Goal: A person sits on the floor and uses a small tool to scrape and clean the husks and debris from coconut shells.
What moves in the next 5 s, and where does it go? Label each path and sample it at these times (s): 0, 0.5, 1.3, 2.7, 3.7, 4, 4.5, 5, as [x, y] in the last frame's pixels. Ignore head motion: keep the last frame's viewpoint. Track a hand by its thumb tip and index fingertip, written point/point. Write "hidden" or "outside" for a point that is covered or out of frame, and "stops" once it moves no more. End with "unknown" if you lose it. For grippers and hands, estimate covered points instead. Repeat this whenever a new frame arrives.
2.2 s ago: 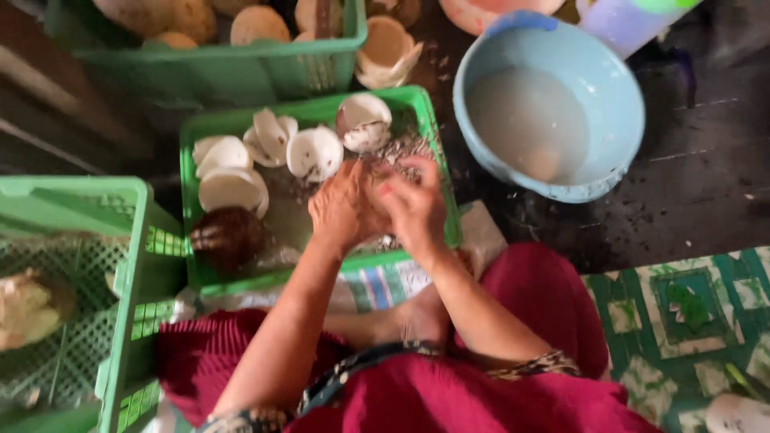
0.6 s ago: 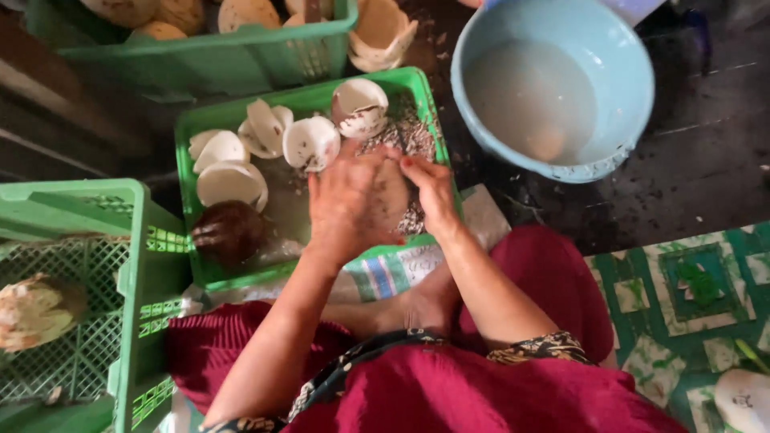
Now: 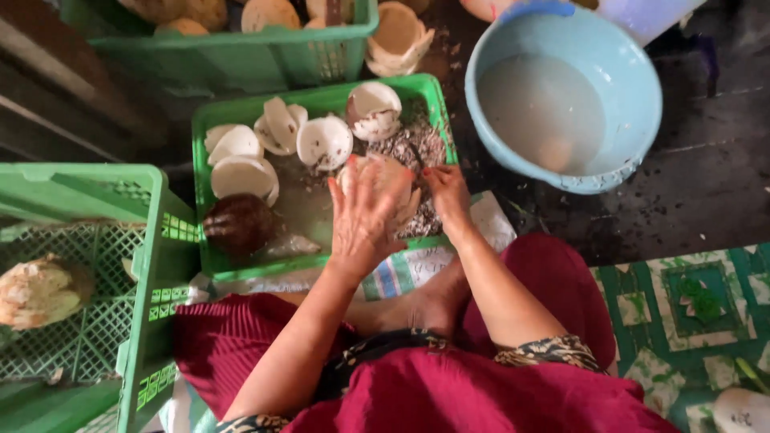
small white coconut piece: hidden hidden [353, 202] [262, 166] [278, 178] [269, 182] [257, 154] [227, 137]
pointed white coconut piece: hidden hidden [412, 174] [419, 101] stops
oval white coconut piece: hidden [373, 217] hidden [414, 158] stops
small dark peeler: [419, 166] hidden hidden [434, 202] stops
left hand: [404, 247]/[397, 193] [407, 241]/[332, 178] [337, 189]/[336, 155] [264, 174]/[261, 154] [244, 173]/[268, 162] [229, 176]/[264, 161] [234, 155]/[274, 139] [220, 154]/[254, 132]
right hand: [424, 171]/[431, 172] [404, 195]/[407, 171] [407, 190]/[400, 136] [433, 167]/[433, 148] [432, 183]/[427, 160] [413, 183]/[409, 152] [361, 1]/outside outside

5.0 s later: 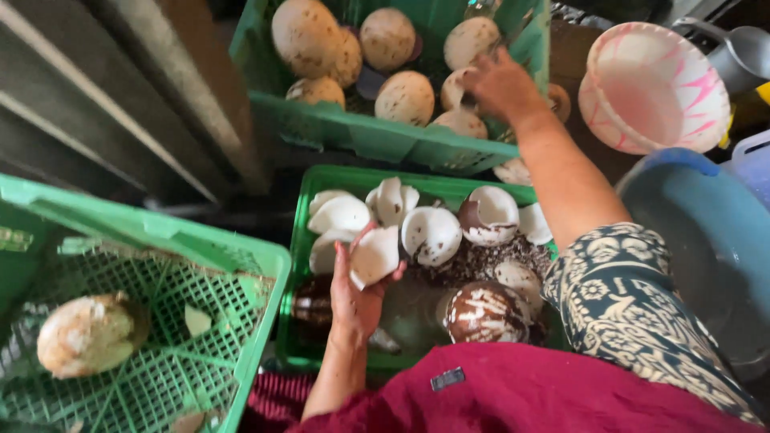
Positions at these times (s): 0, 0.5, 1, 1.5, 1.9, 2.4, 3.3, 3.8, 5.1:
small white coconut piece: [374, 255] [380, 272] [371, 290] [386, 290] [550, 233] [599, 198] [672, 147] stops
pointed white coconut piece: [534, 224] [534, 224] [534, 224] [534, 224] [534, 224] [534, 224] [534, 227] [578, 265] [400, 265]
large knife: [479, 79] [457, 252] [489, 331] [526, 318] [584, 303] [624, 292] [601, 250] [611, 273] [517, 310]
left hand: [337, 245]/[374, 225] [333, 251]/[369, 226] [321, 281]/[360, 248] [330, 267]/[375, 262] [418, 290]/[421, 261] [453, 299]/[441, 264] [438, 275]/[424, 252] [441, 278]/[426, 250] [372, 259]/[376, 230]
right hand: [476, 95]/[461, 79] [458, 259]/[444, 252] [403, 318]/[406, 315] [421, 299]/[437, 284] [577, 235]/[589, 246] [643, 286]/[638, 287] [552, 219]/[557, 218] [614, 259]/[618, 265] [434, 272]/[421, 257]

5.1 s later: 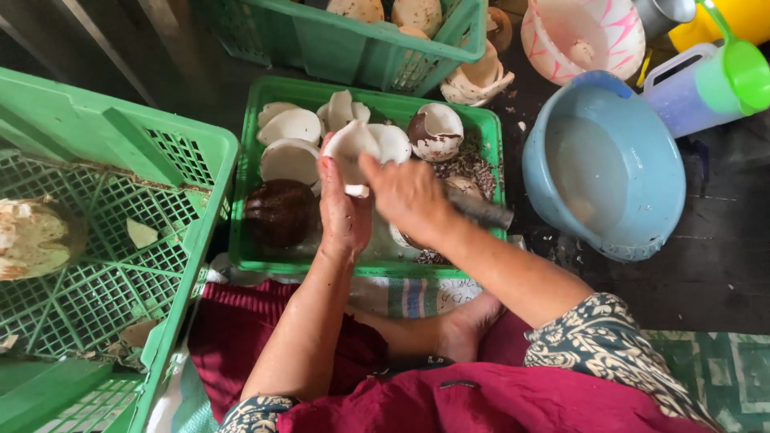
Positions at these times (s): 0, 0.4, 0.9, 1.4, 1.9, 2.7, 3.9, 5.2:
pointed white coconut piece: [349, 154] [350, 154] [351, 161] [347, 158] [416, 146] [556, 180] [614, 181] hidden
large knife: [460, 202] [452, 190] [465, 177] [467, 151] [506, 213] [506, 213] [506, 213] hidden
left hand: [321, 151]/[324, 130] [314, 157]/[323, 131] [321, 156]/[325, 130] [307, 152]/[329, 142] [372, 164]/[375, 144] [359, 172]/[357, 153] [371, 174]/[363, 159] [424, 202]/[415, 169]
right hand: [383, 172]/[370, 161] [378, 177]/[363, 175] [379, 151]/[408, 165] [445, 152]/[450, 138] [424, 141]/[437, 130] [570, 182]/[574, 174] [628, 182]/[630, 185] [479, 194]/[477, 183]

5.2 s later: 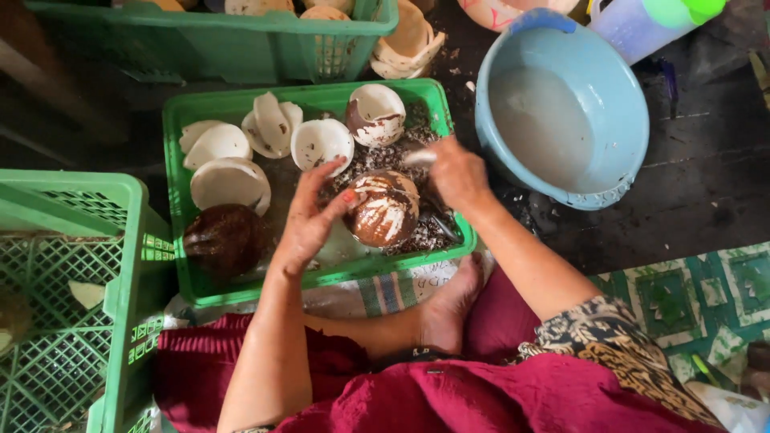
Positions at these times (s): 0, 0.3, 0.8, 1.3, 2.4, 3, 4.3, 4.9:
oval white coconut piece: [420, 160] [415, 123] [308, 167] [293, 171] [282, 169] [289, 163] [518, 142] [532, 105]
large knife: hidden hidden hidden [440, 134] [406, 151] [416, 160] [438, 180] [438, 180]
left hand: [359, 192]/[345, 157] [336, 174]/[321, 140] [262, 160]/[283, 144] [229, 161]/[272, 145] [235, 164]/[249, 137] [241, 159]/[264, 150] [294, 163]/[287, 146] [296, 163]/[286, 148]
right hand: [434, 164]/[429, 152] [423, 133]/[430, 108] [436, 156]/[432, 146] [449, 147]/[451, 139] [340, 147]/[306, 124] [417, 166]/[402, 157] [532, 137]/[540, 136] [544, 103]/[553, 104]

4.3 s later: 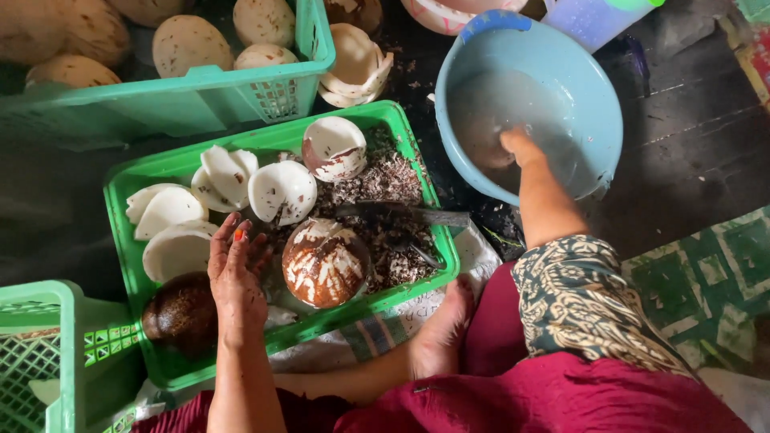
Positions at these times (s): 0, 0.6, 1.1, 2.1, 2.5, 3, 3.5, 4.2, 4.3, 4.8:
partly peeled striped coconut: [325, 262] [325, 262] [325, 262] [323, 282] [326, 293] [321, 303] [338, 298] [227, 274] [248, 267] [264, 290]
oval white coconut piece: [487, 144] [490, 111] hidden hidden hidden hidden hidden hidden hidden hidden
large knife: [403, 214] [403, 214] [407, 219] [443, 193] stops
small dark peeler: [421, 253] [421, 253] [421, 253] [393, 238] [375, 225] [392, 246] [363, 240] stops
left hand: [240, 235]/[232, 216] [243, 234]/[231, 218] [253, 239]/[239, 216] [346, 287]/[290, 241] [348, 295]/[290, 250] [372, 321]/[296, 253] [373, 319]/[301, 251] [279, 271]/[189, 237] [292, 268]/[217, 232] [339, 166]/[335, 147]
right hand: [500, 139]/[508, 134] [501, 110]/[512, 108] [408, 207]/[404, 201] [395, 251]/[395, 241] [396, 243]/[392, 215] [387, 246]/[382, 248] [365, 258]/[367, 261] [362, 252]/[368, 253] [361, 255]/[367, 257] [364, 256]/[367, 261]

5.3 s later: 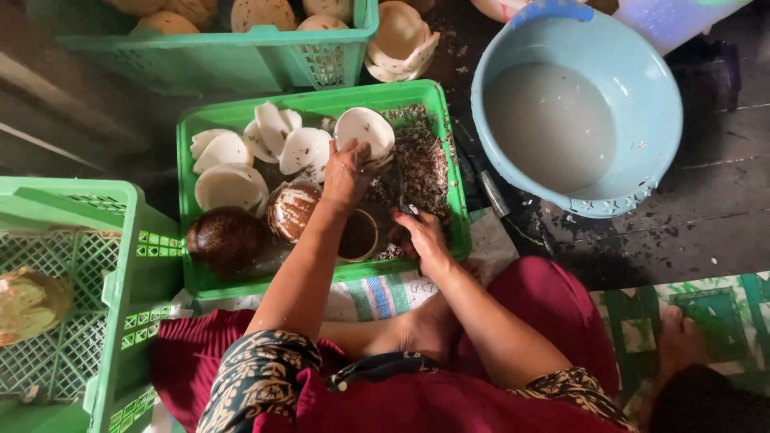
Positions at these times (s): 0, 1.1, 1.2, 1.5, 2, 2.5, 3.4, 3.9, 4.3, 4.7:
brown-skinned coconut half: [363, 136] [351, 229] [349, 230] [355, 235] [360, 227] [338, 201] [296, 189] [320, 192] [324, 192] [331, 191]
large knife: [485, 178] [485, 178] [485, 178] [469, 172] [480, 180] [381, 114] [363, 208] [380, 199] [383, 199] [378, 239]
small dark peeler: [405, 207] [405, 206] [404, 212] [453, 238] [453, 238] hidden hidden hidden hidden hidden
left hand: [376, 168]/[365, 160] [378, 259]/[366, 240] [369, 260]/[360, 251] [376, 270]/[354, 259] [342, 226]/[333, 205] [349, 241]/[300, 168] [301, 183]/[262, 181] [352, 203]/[286, 179] [348, 211]/[287, 183] [325, 223]/[300, 180]
right hand: [399, 212]/[398, 220] [402, 206]/[402, 204] [405, 221]/[406, 213] [465, 191]/[461, 182] [487, 196]/[491, 182] [388, 179]/[380, 151] [400, 249]/[376, 225] [416, 225]/[385, 203] [410, 232]/[392, 207] [403, 259]/[384, 240]

